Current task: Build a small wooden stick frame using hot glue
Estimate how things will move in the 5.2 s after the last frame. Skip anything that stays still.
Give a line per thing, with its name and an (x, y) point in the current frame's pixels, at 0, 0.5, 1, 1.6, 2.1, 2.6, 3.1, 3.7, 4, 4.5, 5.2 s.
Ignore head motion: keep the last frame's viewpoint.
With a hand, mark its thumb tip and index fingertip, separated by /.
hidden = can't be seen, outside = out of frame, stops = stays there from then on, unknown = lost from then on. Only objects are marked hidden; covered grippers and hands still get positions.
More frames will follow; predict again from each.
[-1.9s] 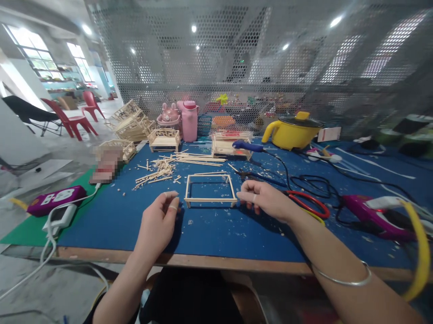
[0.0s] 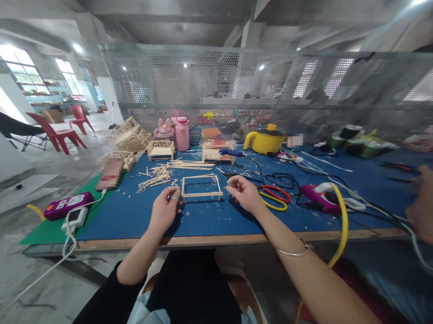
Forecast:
left hand: (182, 190)/(181, 190) (185, 197)/(187, 194) (184, 196)/(186, 196) (184, 193)/(181, 192) (186, 192)/(178, 182) (188, 192)/(179, 182) (190, 192)/(178, 182) (190, 193)/(177, 182) (191, 193)/(178, 181) (196, 196)/(198, 198) (195, 195)/(195, 196)
right hand: (226, 188)/(228, 186) (221, 195)/(218, 196) (221, 195)/(218, 195) (221, 195)/(218, 195) (221, 195)/(218, 195) (223, 195)/(220, 196) (223, 195)/(220, 196) (223, 196)/(221, 198) (224, 196)/(221, 199) (224, 196)/(221, 198) (223, 199)/(221, 195)

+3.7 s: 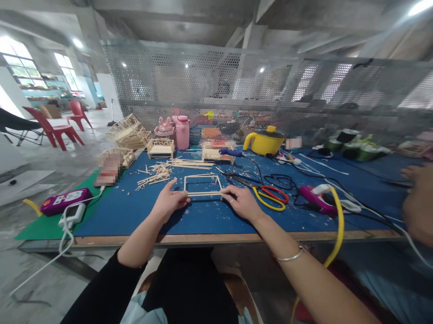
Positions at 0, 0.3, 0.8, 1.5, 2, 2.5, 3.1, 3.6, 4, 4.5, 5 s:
left hand: (190, 191)/(177, 180) (190, 191)/(178, 179) (195, 195)/(198, 196) (195, 193)/(194, 195) (195, 193)/(195, 194) (182, 197)/(181, 189) (186, 194)/(188, 193) (182, 187)/(178, 181) (174, 172)/(170, 169) (207, 199)/(206, 191) (207, 195)/(203, 197)
right hand: (223, 194)/(220, 196) (223, 194)/(220, 198) (223, 195)/(220, 197) (222, 198)/(221, 194) (222, 195)/(221, 197) (222, 195)/(221, 198) (222, 197)/(221, 189) (243, 179)/(242, 187) (239, 181)/(236, 183) (216, 197)/(212, 191) (217, 196)/(213, 193)

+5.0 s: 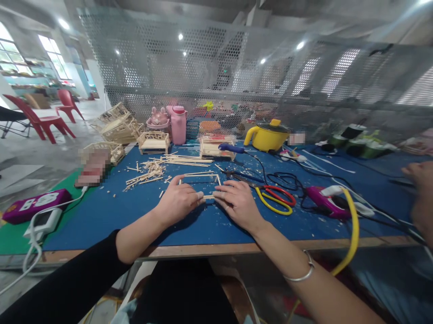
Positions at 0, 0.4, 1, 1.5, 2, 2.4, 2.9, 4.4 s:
left hand: (205, 198)/(201, 200) (219, 203)/(216, 192) (225, 199)/(222, 193) (182, 203)/(183, 190) (182, 203)/(185, 200) (182, 203)/(184, 200) (180, 203)/(184, 198) (182, 203)/(185, 194)
right hand: (216, 200)/(212, 196) (240, 193)/(225, 183) (232, 198)/(218, 192) (219, 202)/(215, 188) (223, 198)/(217, 197) (223, 198)/(219, 200) (223, 201)/(218, 190) (223, 201)/(218, 198)

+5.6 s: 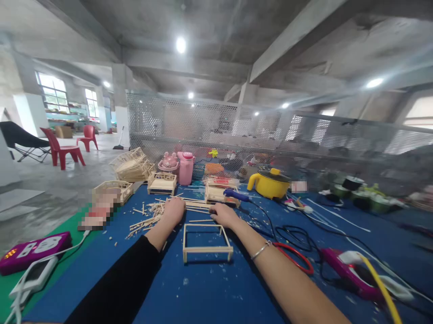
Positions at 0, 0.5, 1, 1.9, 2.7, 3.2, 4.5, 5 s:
thin wooden stick: hidden (200, 207) (233, 219) (272, 193) (232, 222) (216, 283) (209, 264) (210, 263)
left hand: (188, 208)/(185, 201) (187, 202)/(186, 198) (172, 205)/(172, 200) unknown
right hand: (210, 215)/(209, 210) (208, 210)/(208, 206) (246, 229)/(239, 227) (275, 219)/(275, 211) (247, 270)/(247, 260) (243, 308)/(232, 287) (240, 265)/(234, 266) (241, 267)/(236, 268)

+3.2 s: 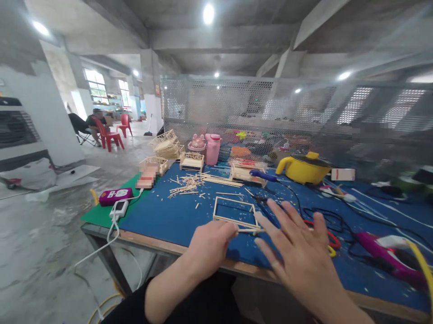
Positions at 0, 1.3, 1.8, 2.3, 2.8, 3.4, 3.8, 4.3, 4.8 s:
thin wooden stick: (242, 230) (236, 222) (237, 221) (236, 223) (247, 226) (231, 221) (225, 219) (235, 220) (230, 216)
left hand: (228, 231)/(234, 234) (217, 220)/(216, 219) (217, 216)/(217, 216) (215, 217)/(215, 216) (237, 228)/(246, 217) (248, 229)/(256, 231) (249, 226)/(253, 221) (216, 209)/(211, 201) (218, 218)/(217, 210)
right hand: (265, 242)/(257, 229) (264, 226)/(258, 227) (265, 229)/(259, 229) (265, 233)/(261, 233) (263, 232)/(260, 233) (259, 236)/(255, 229) (257, 234)/(253, 229) (257, 234)/(252, 231) (253, 223)/(253, 223)

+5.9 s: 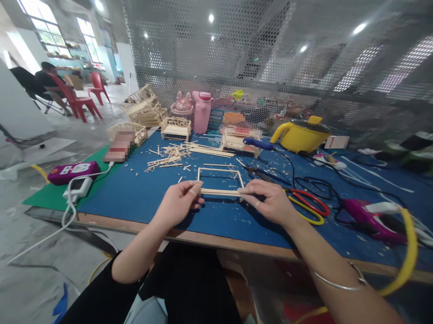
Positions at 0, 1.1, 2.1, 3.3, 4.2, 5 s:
left hand: (205, 187)/(205, 185) (211, 190)/(207, 191) (194, 177)/(194, 172) (205, 190)/(202, 193) (201, 194)/(202, 190) (199, 192)/(200, 193)
right hand: (242, 194)/(238, 193) (248, 197)/(248, 197) (246, 196)/(243, 198) (248, 195)/(245, 198) stops

